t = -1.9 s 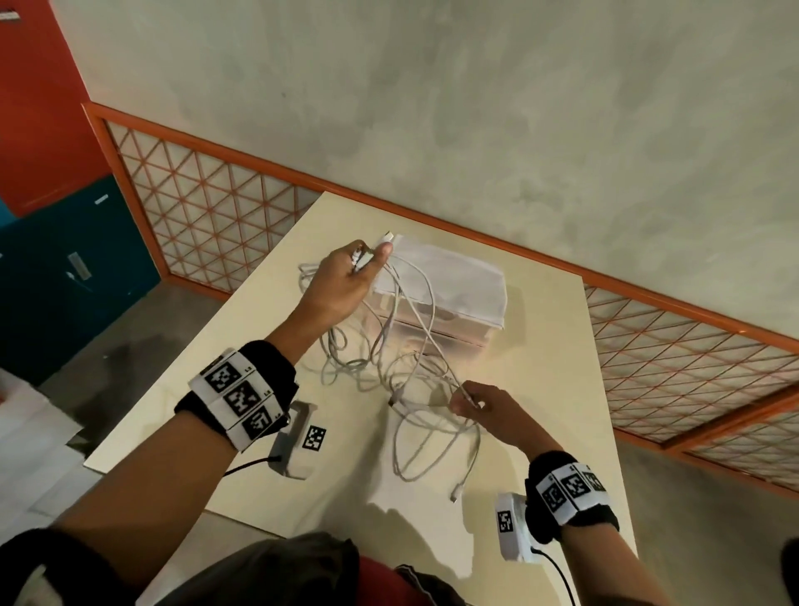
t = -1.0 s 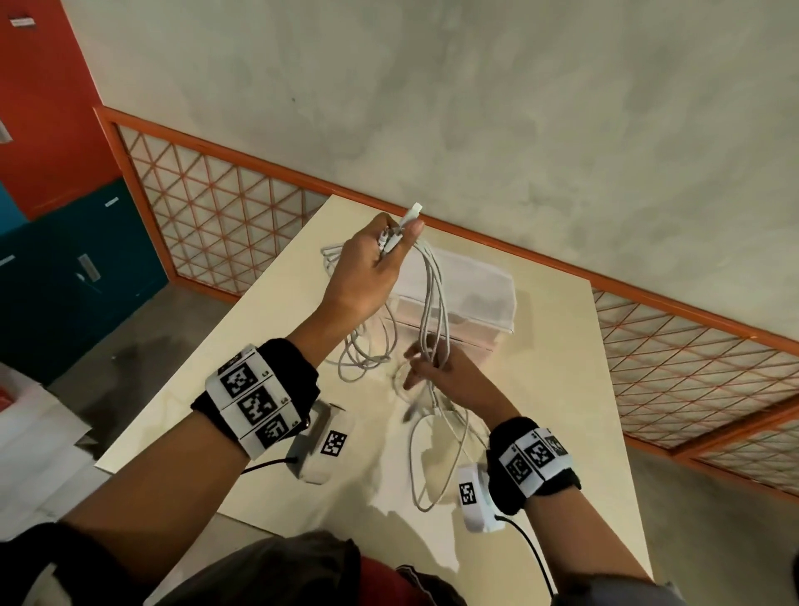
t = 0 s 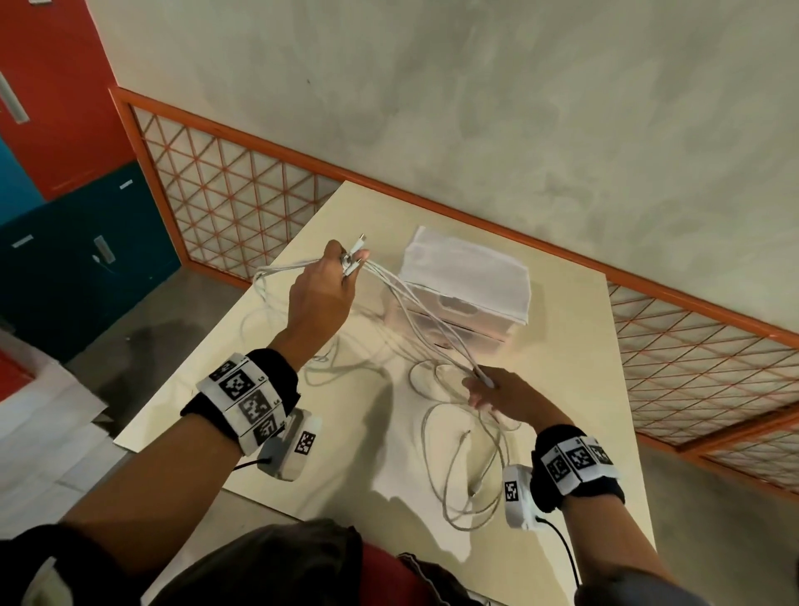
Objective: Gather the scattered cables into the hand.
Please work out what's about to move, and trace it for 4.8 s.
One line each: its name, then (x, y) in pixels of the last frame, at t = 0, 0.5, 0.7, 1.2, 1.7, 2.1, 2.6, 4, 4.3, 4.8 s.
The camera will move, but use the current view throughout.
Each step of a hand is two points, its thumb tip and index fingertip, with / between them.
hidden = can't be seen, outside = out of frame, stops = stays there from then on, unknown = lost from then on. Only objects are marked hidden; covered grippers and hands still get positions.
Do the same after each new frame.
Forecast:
bundle of white cables: (393, 300) (368, 309) (344, 313) (354, 366) (384, 368) (379, 353) (372, 341) (403, 321) (403, 322) (403, 332)
left hand: (363, 251)/(342, 266) (364, 250)/(344, 266) (364, 265)/(344, 275) (388, 345)/(369, 333) (422, 355)/(425, 332) (404, 288)/(411, 299) (369, 218)/(365, 234) (399, 258)/(383, 273) (412, 252)/(393, 271) (433, 288)/(426, 300)
right hand: (464, 380)/(469, 393) (439, 436)/(440, 413) (453, 450)/(470, 435) (455, 355)/(461, 350) (401, 320)/(422, 309) (362, 361)/(375, 319) (380, 384)/(404, 395) (431, 333)/(424, 342) (424, 364)/(431, 369) (406, 318)/(432, 260)

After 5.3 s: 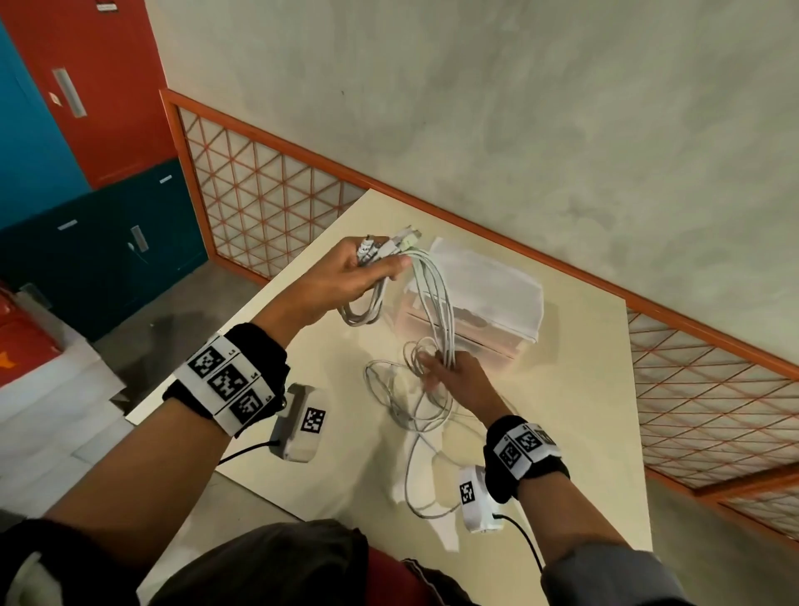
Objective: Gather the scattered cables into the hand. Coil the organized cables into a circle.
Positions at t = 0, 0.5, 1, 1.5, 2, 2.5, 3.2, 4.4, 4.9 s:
bundle of white cables: (424, 319) (410, 352) (431, 347) (457, 327) (458, 298) (449, 317) (447, 352) (365, 330) (369, 356)
single white cable: (424, 456) (424, 456) (424, 456) (424, 456) (424, 456) (424, 456) (424, 456) (424, 456) (458, 428)
left hand: (408, 258)/(396, 278) (386, 317)/(367, 293) (432, 314)/(420, 315) (442, 264)/(441, 259) (404, 213)/(402, 216) (440, 299)/(438, 274) (459, 331)/(446, 345) (404, 296)/(390, 290) (401, 328)/(385, 327)
right hand: (417, 353)/(429, 383) (441, 329)/(446, 363) (452, 283)/(428, 328) (437, 339)/(444, 343) (448, 347)/(450, 363) (476, 312)/(463, 346) (461, 316)/(448, 353) (490, 403)/(484, 390) (480, 407)/(473, 401)

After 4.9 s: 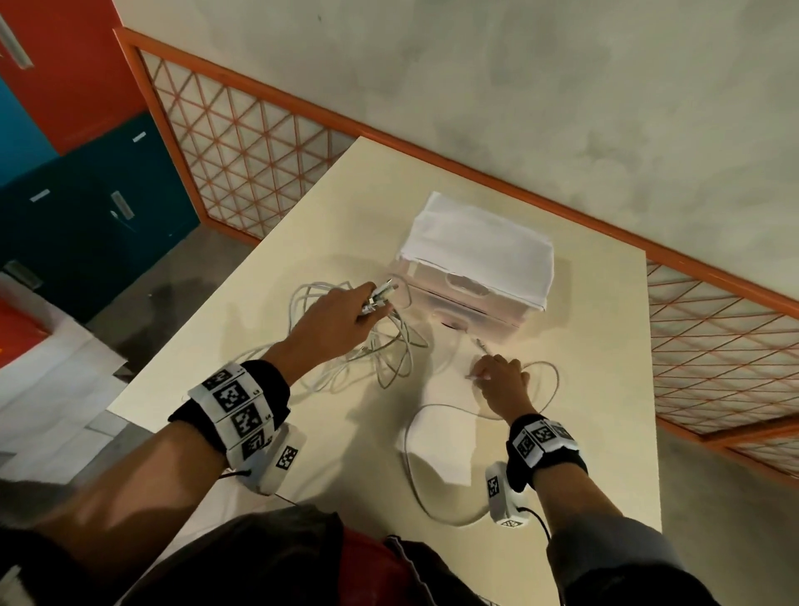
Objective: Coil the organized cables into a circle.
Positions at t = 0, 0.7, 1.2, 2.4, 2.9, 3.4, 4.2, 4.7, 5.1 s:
bundle of white cables: (356, 337) (402, 378) (416, 401) (429, 388) (426, 399) (417, 411) (412, 411) (410, 410) (414, 420)
single white cable: (456, 412) (509, 558) outside outside outside hidden hidden hidden hidden
left hand: (389, 305)/(373, 303) (459, 366)/(454, 342) (464, 337)/(453, 361) (460, 290)/(477, 313) (465, 316)/(478, 339) (458, 324)/(477, 336) (449, 323)/(472, 312) (453, 311)/(451, 280) (439, 307)/(439, 348)
right hand: (482, 379)/(476, 372) (446, 306)/(453, 304) (443, 314)/(440, 282) (468, 296)/(468, 282) (460, 297)/(451, 304) (451, 287)/(440, 292) (424, 293)/(419, 295) (421, 275)/(415, 275) (424, 277)/(418, 274)

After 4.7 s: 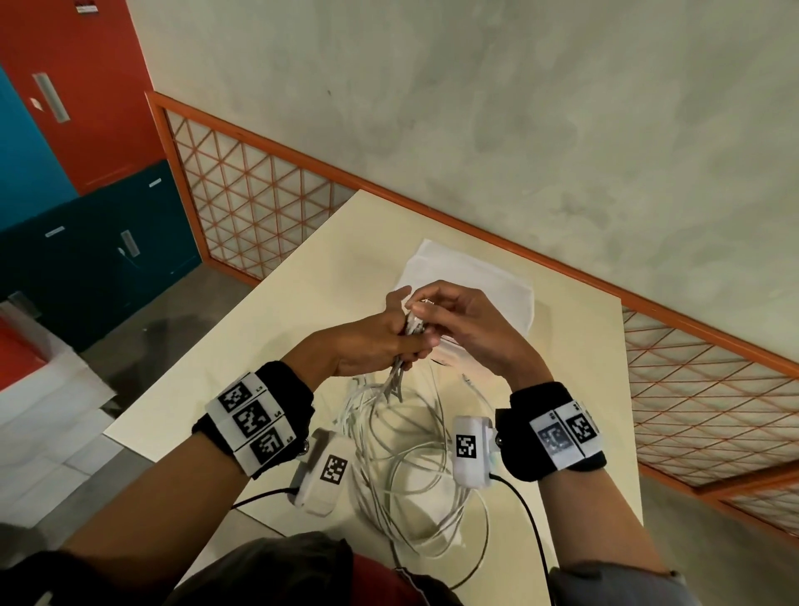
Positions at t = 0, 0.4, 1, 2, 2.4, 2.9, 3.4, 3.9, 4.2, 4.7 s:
bundle of white cables: (399, 431) (403, 439) (409, 382) (390, 310) (405, 385) (436, 331) (426, 385) (399, 435) (412, 418) (435, 417)
left hand: (440, 340)/(439, 314) (427, 335)/(427, 372) (308, 198)/(318, 228) (300, 230)/(297, 258) (355, 295)/(329, 277) (416, 318)/(390, 336) (432, 376)/(410, 360) (436, 270)/(409, 305) (336, 235)/(341, 266) (388, 343)/(387, 334)
right hand: (412, 307)/(407, 307) (414, 308)/(410, 306) (401, 363)/(432, 399) (442, 382)/(480, 407) (462, 344)/(484, 383) (493, 332)/(492, 376) (511, 388)/(520, 426) (373, 373)/(374, 360) (384, 346)/(414, 374) (422, 309)/(453, 343)

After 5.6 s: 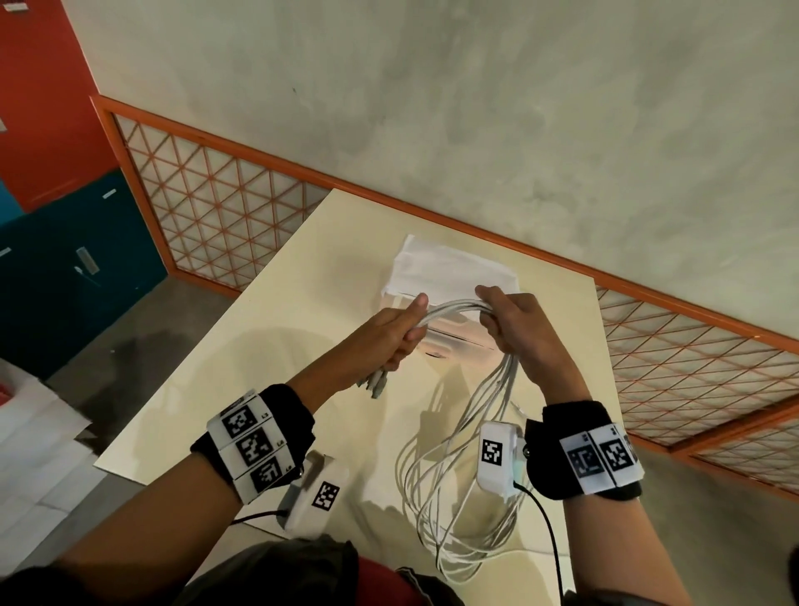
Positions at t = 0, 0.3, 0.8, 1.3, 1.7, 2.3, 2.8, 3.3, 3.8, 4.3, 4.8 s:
bundle of white cables: (474, 400) (454, 382) (426, 373) (403, 375) (393, 387) (417, 364) (389, 333) (388, 314) (407, 311) (414, 313) (443, 317)
left hand: (428, 294)/(406, 336) (388, 246)/(384, 281) (427, 281)/(427, 303) (435, 305)/(422, 323) (441, 333)/(416, 347) (433, 277)/(428, 309) (374, 235)/(384, 264) (408, 256)/(392, 281) (431, 275)/(435, 310) (437, 295)/(438, 308) (455, 290)/(463, 321)
right hand: (476, 284)/(489, 322) (469, 303)/(456, 341) (419, 298)/(417, 346) (440, 281)/(433, 279) (449, 303)/(433, 304) (394, 340)/(395, 323) (383, 349)/(380, 355) (423, 333)/(412, 330) (418, 321)/(430, 293) (423, 310)/(458, 320) (464, 244)/(474, 259)

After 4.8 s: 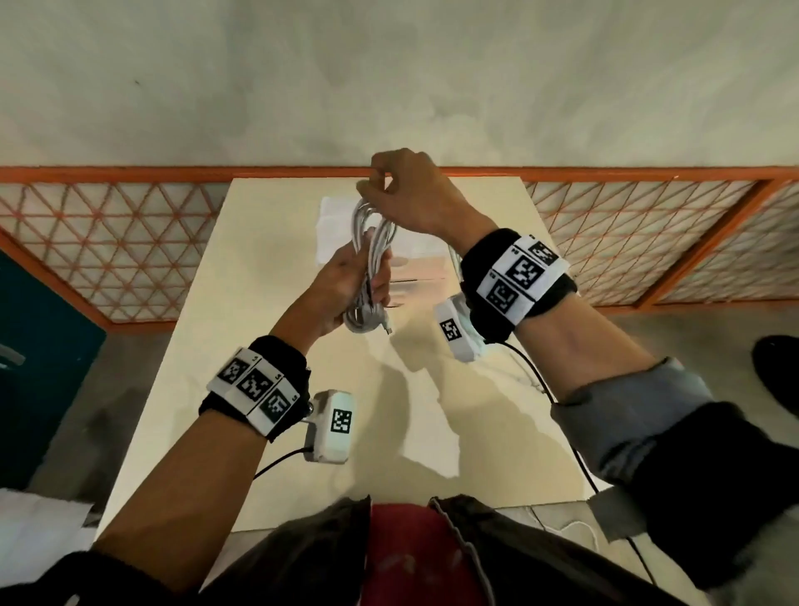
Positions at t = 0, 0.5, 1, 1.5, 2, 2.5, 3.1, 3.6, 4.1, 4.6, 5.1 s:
bundle of white cables: (371, 265) (393, 299) (375, 280) (376, 279) (350, 264) (307, 261) (332, 269) (383, 268) (375, 284) (388, 297) (399, 304)
left hand: (373, 234)/(391, 261) (408, 234)/(420, 295) (392, 253)/(387, 287) (390, 253)/(404, 268) (355, 231)/(370, 257) (295, 226)/(316, 237) (345, 225)/(347, 245) (407, 232)/(415, 265) (402, 259)/(394, 286) (400, 244)/(400, 295) (422, 279)/(412, 316)
right hand: (362, 183)/(378, 195) (383, 180)/(403, 173) (418, 222)/(406, 251) (400, 233)/(380, 259) (374, 273)/(384, 296) (349, 298)/(342, 292) (411, 306)/(396, 297) (389, 269)/(404, 237) (406, 251)/(444, 282) (390, 236)/(423, 251) (396, 204)/(415, 211)

